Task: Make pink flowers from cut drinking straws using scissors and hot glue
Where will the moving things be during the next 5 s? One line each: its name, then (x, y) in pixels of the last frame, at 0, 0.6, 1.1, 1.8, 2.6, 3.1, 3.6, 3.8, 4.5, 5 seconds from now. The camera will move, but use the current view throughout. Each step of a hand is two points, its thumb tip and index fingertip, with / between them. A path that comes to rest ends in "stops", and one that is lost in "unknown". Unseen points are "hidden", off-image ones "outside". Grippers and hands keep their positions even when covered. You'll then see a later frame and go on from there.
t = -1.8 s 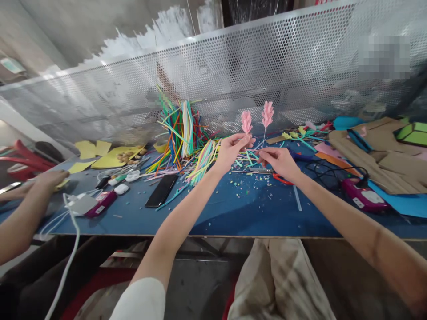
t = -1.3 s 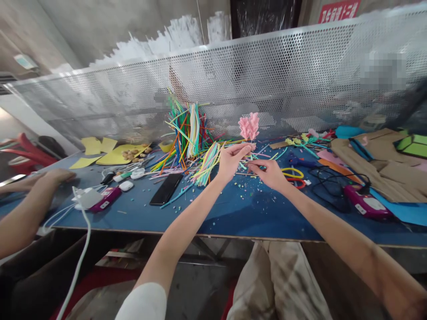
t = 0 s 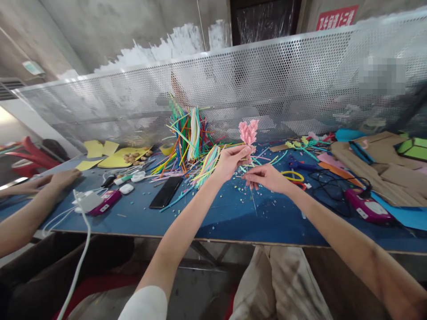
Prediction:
pink flower on wire stem: (244, 132) (251, 137) (272, 148) (278, 146) (279, 147) (276, 151) (298, 138) (305, 135) (304, 130) (301, 128)
pink flower on wire stem: (253, 132) (258, 135) (280, 149) (286, 147) (285, 145) (282, 150) (304, 138) (313, 136) (313, 131) (310, 129)
left hand: (251, 150)/(253, 149) (256, 154)/(259, 158) (267, 160)/(265, 169) (270, 160)/(267, 169) (263, 162)/(264, 168) (258, 166)/(261, 164) (257, 169)/(262, 168) (256, 171)/(261, 169) (256, 170)/(261, 171) (261, 173)/(264, 176)
right hand: (246, 178)/(246, 185) (252, 179)/(249, 185) (267, 162)/(271, 168) (268, 160)/(270, 165) (266, 158)/(266, 160) (265, 159)/(263, 160) (285, 147)/(283, 148) (293, 144)/(290, 146) (284, 148)/(282, 147) (276, 155)/(273, 155)

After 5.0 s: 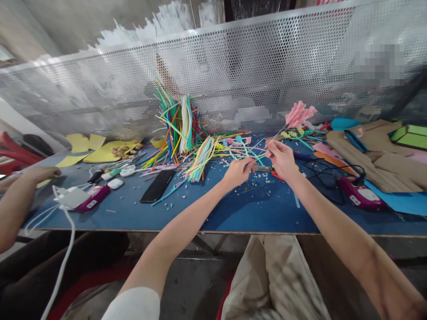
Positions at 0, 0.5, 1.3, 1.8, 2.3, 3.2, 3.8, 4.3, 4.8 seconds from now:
pink flower on wire stem: (296, 114) (276, 114) (261, 145) stops
pink flower on wire stem: (306, 115) (278, 115) (264, 145) stops
thin wire stem: hidden hidden hidden hidden hidden (220, 145) (239, 134) (240, 174) (236, 175)
blue hot glue gun: (304, 156) (304, 156) (304, 156) (304, 156) (304, 156) (304, 156) (304, 156) (304, 156) (294, 154)
left hand: (254, 164)/(258, 167) (242, 156)/(243, 156) unknown
right hand: (270, 144)/(267, 145) (264, 149)/(264, 152) (262, 155)/(264, 158) (259, 157)/(261, 160) (261, 155)/(262, 162) (259, 156)/(259, 162) (243, 168)/(241, 173) (245, 166)/(247, 179) (300, 155)/(302, 146)

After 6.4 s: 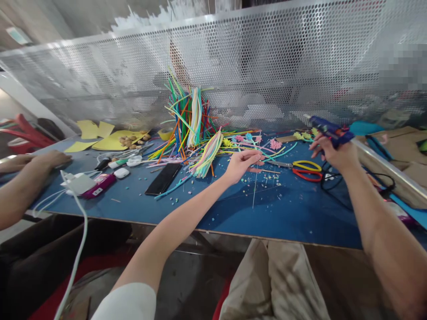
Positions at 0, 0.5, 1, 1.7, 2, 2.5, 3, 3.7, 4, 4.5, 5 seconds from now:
blue hot glue gun: (332, 132) (300, 154) (300, 155) (299, 156) (300, 156) (300, 157) (300, 157) (300, 157) (296, 156) (313, 149) (335, 162)
left hand: (262, 158)/(262, 154) (264, 158)/(265, 154) (267, 161)/(267, 157) (266, 161)/(266, 157) (266, 161)/(266, 158) (266, 160)/(265, 157) (266, 161)/(265, 156) (265, 160)/(265, 157) (266, 161)/(265, 157) (262, 156)/(261, 155) (257, 149)/(257, 150)
right hand: (318, 138)/(315, 142) (288, 160)/(293, 164) (287, 162)/(298, 166) (287, 163)/(297, 167) (287, 163)/(298, 167) (286, 164)/(298, 167) (287, 164)/(297, 169) (286, 164)/(298, 169) (283, 162)/(295, 168) (313, 156)/(315, 150) (267, 161)/(267, 167)

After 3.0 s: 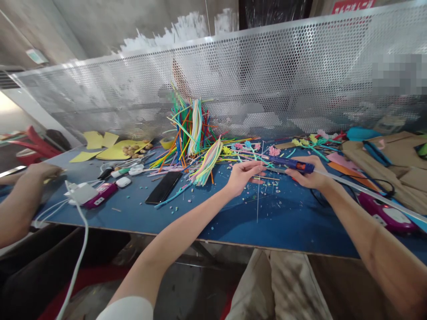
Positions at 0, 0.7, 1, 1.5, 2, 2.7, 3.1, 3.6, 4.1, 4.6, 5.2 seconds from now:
thin wire stem: (259, 180) (259, 181) (259, 180) (258, 176) (254, 178) (260, 163) (279, 158) (277, 155) (277, 154) (283, 151) (278, 145)
blue hot glue gun: (294, 164) (294, 165) (291, 163) (310, 156) (324, 170) stops
pink straw strip: hidden hidden hidden hidden hidden hidden (215, 147) (215, 126) (213, 105) (260, 156) (251, 156)
left hand: (264, 168)/(264, 164) (263, 168)/(263, 164) (264, 168)/(264, 164) (260, 163)/(260, 162) (255, 157)/(255, 158) (258, 162)/(261, 165) (212, 154)/(210, 154) (209, 148)/(209, 149) (207, 136)/(210, 134) (243, 156)/(243, 157) (246, 159)/(247, 162)
right hand: (285, 171)/(295, 175) (284, 171)/(296, 176) (281, 169)/(294, 175) (312, 162)/(314, 156) (266, 168)/(266, 174) (267, 163)/(264, 166) (284, 154)/(281, 154) (282, 157)/(279, 156) (282, 158)/(278, 157) (287, 154)/(285, 155) (288, 153)/(283, 153)

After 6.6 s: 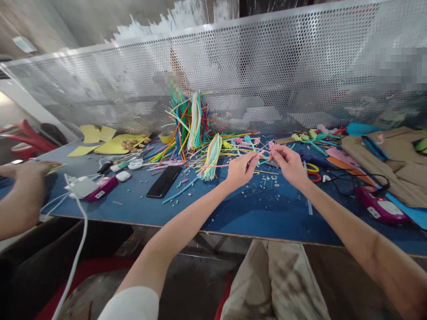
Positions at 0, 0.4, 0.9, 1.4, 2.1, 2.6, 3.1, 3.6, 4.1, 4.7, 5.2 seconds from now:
thin wire stem: (266, 149) (266, 154) (264, 155) (264, 157) (265, 164) (266, 167) (267, 172) (266, 171) (264, 161) stops
left hand: (258, 159)/(261, 156) (261, 161)/(264, 160) (260, 161)/(262, 159) (261, 162)/(262, 160) (262, 166)/(261, 166) (262, 169)/(263, 168) (263, 174)/(264, 171) (263, 174)/(265, 171) (261, 165)/(262, 163) (263, 165)/(261, 164) (258, 166)/(258, 165)
right hand: (273, 152)/(271, 156) (272, 155)/(271, 158) (269, 160)/(267, 163) (268, 162)/(266, 163) (268, 166)/(270, 173) (269, 168)/(271, 175) (268, 176)/(270, 180) (267, 175)/(269, 180) (268, 165)/(266, 158) (267, 162)/(266, 162) (271, 165)/(268, 166)

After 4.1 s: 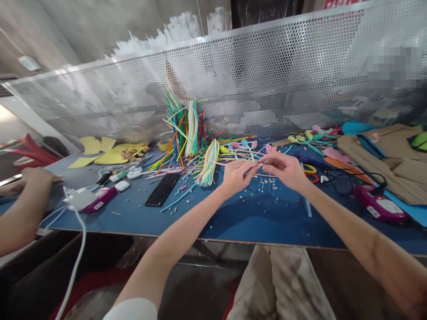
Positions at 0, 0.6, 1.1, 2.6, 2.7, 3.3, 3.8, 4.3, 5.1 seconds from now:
right hand: (264, 168)/(262, 162) (263, 165)/(262, 166) (267, 168)/(264, 170) (268, 162)/(265, 163) (270, 160)/(267, 161) (268, 163)/(267, 164) (269, 167)/(266, 169) (269, 169)/(261, 166) (266, 162)/(263, 163)

